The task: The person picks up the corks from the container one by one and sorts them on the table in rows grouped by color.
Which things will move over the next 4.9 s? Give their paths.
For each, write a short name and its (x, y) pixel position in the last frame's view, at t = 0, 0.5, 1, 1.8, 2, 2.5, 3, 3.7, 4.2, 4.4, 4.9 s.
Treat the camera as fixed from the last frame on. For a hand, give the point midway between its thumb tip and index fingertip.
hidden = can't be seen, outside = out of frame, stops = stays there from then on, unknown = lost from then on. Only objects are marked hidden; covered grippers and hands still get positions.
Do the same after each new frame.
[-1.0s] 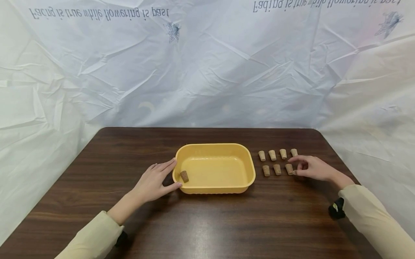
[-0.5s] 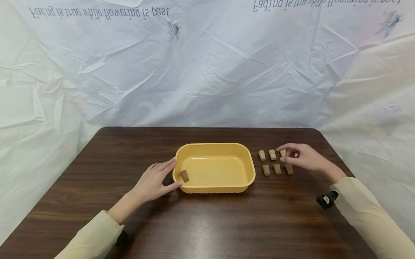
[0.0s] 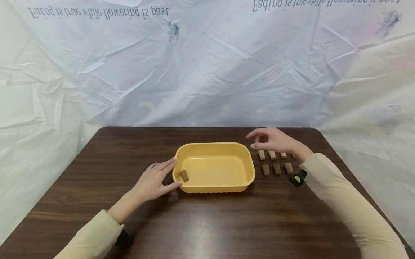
dark brown cork: (184, 176) (184, 176) (184, 176) (184, 176) (184, 176) (184, 176) (185, 175) (187, 172) (194, 161) (198, 156) (212, 149)
right hand: (252, 143) (224, 137) (205, 142) (192, 164) (190, 170) (187, 175) (186, 177) (189, 175) (195, 164) (199, 159) (214, 151)

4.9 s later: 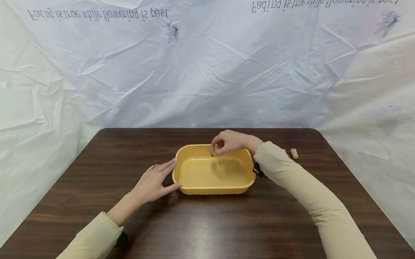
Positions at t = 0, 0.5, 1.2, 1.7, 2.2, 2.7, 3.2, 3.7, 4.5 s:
dark brown cork: (212, 150) (230, 143) (260, 141) (277, 150) (294, 160) (300, 167) stops
right hand: (214, 152) (232, 145) (263, 143) (281, 151) (300, 161) (307, 168) stops

